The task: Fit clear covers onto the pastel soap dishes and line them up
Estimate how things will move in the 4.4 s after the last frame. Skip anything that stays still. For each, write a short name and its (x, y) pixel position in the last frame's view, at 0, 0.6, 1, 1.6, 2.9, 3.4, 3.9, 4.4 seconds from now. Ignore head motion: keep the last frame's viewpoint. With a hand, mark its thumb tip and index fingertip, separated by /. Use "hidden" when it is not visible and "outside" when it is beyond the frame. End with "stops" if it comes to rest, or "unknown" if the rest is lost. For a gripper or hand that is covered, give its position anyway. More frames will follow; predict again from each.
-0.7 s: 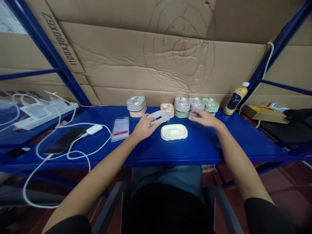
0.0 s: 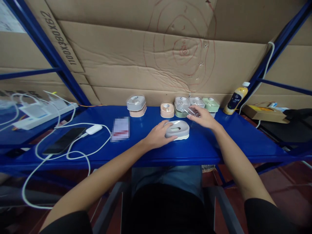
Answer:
clear soap dish cover: (191, 111) (189, 113) (188, 114) (188, 114) (187, 115) (175, 128) stops
left hand: (176, 137)/(174, 125) (174, 139)/(174, 122) (172, 139)/(176, 124) (172, 139)/(174, 119) (179, 140)/(179, 123) (175, 143)/(169, 115) (173, 141)/(170, 119) (173, 141)/(171, 120)
right hand: (186, 117)/(187, 109) (183, 120)/(184, 111) (183, 120)/(183, 112) (182, 121)/(183, 111) (182, 122)/(182, 113) (177, 138)/(172, 122) stops

